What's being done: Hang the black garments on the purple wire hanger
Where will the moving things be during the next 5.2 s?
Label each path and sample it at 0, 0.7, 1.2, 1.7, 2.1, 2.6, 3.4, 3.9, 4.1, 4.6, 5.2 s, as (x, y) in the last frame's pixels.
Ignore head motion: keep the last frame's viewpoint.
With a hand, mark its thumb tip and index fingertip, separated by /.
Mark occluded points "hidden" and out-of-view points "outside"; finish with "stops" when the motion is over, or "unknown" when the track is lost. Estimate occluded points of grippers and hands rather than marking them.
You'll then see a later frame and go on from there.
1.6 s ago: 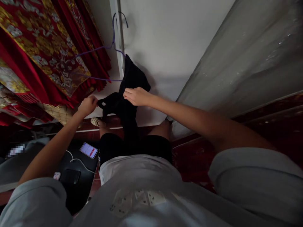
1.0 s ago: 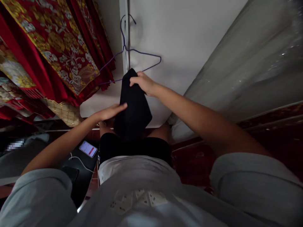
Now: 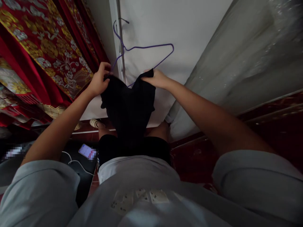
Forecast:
black zip-up dress: (129, 110) (137, 91) (132, 97) (131, 86) (120, 119) (113, 131) (128, 95) (125, 98) (128, 99) (127, 95) (130, 93)
purple wire hanger: (126, 52) (116, 50) (116, 52) (107, 46) (89, 76) hidden (125, 30) (117, 40) (122, 49) (123, 52) (123, 52)
left hand: (110, 80)/(111, 76) (101, 69)/(102, 70) (102, 61)/(103, 64) (99, 62)/(98, 66) (101, 69)/(105, 75) (132, 85)/(139, 74) (106, 63)/(101, 74) (122, 72)/(115, 78) (126, 89)/(118, 96) (122, 107)/(123, 108) (130, 117)/(131, 114)

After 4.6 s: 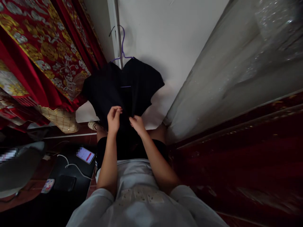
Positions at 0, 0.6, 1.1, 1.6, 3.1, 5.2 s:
black zip-up dress: (125, 98) (129, 96) (127, 99) (130, 104) (133, 113) (123, 108)
purple wire hanger: (123, 56) (123, 56) (123, 56) (123, 56) (123, 56) (129, 54)
left hand: (121, 110)/(122, 111) (129, 120)/(130, 117) (136, 124)/(137, 122) (125, 73)/(127, 66) (110, 103)/(110, 106) (95, 84)/(95, 88)
right hand: (129, 117)/(131, 121) (128, 117)/(129, 117) (135, 87)/(133, 89) (132, 61)/(130, 62) (133, 99)/(132, 100) (144, 84)/(144, 87)

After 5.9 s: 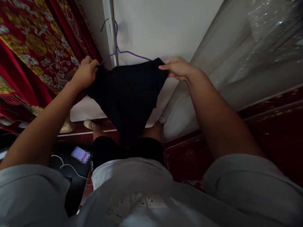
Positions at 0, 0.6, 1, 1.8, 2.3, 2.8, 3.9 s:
black zip-up dress: (128, 98) (128, 98) (128, 98) (97, 119) (115, 95) (124, 98) (123, 96)
purple wire hanger: (117, 52) (118, 52) (118, 52) (85, 83) (95, 68) (108, 49) (108, 49)

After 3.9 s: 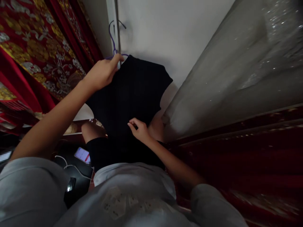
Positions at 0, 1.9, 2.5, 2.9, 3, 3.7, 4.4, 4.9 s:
black zip-up dress: (127, 101) (113, 125) (125, 131) (141, 106) (135, 107) (129, 106) (128, 109) (132, 97)
left hand: (118, 70)/(123, 60) (100, 105)/(107, 109) (118, 113)/(120, 103) (126, 123)/(122, 129) (125, 122)/(120, 131) (84, 97)/(91, 94) (92, 86)/(99, 78) (87, 68)/(88, 65)
right hand: (129, 123)/(129, 125) (134, 115)/(131, 115) (121, 116)/(118, 115) (158, 49)/(150, 57) unknown

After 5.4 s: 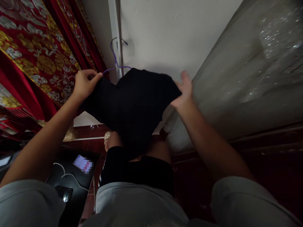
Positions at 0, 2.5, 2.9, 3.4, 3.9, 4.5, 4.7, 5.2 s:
black zip-up dress: (133, 107) (122, 126) (126, 124) (124, 123) (120, 122) (122, 123) (120, 120) (119, 119)
purple wire hanger: (116, 66) (123, 55) (126, 62) (126, 61) (123, 65) (124, 68) stops
left hand: (102, 74)/(99, 79) (85, 152)/(87, 153) (124, 126)/(121, 125) (120, 106)/(110, 104) (118, 113)/(106, 108) (118, 135)/(117, 133) (125, 137)/(123, 135) (124, 133)/(123, 131)

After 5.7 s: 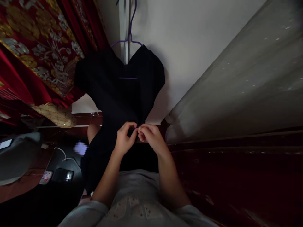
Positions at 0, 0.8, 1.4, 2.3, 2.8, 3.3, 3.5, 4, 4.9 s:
left hand: (136, 129)/(137, 127) (122, 120)/(120, 119) (127, 124)/(128, 125) (129, 129)/(126, 122) (123, 124)/(120, 125) (127, 130)/(127, 130) (129, 132)/(130, 133) (135, 139)/(135, 141) (89, 67)/(93, 78)
right hand: (138, 128)/(139, 133) (122, 113)/(123, 117) (130, 127)/(129, 131) (129, 126)/(129, 130) (127, 118)/(127, 122) (129, 129)/(128, 134) (134, 122)/(135, 126) (148, 51)/(144, 55) (127, 99)/(131, 103)

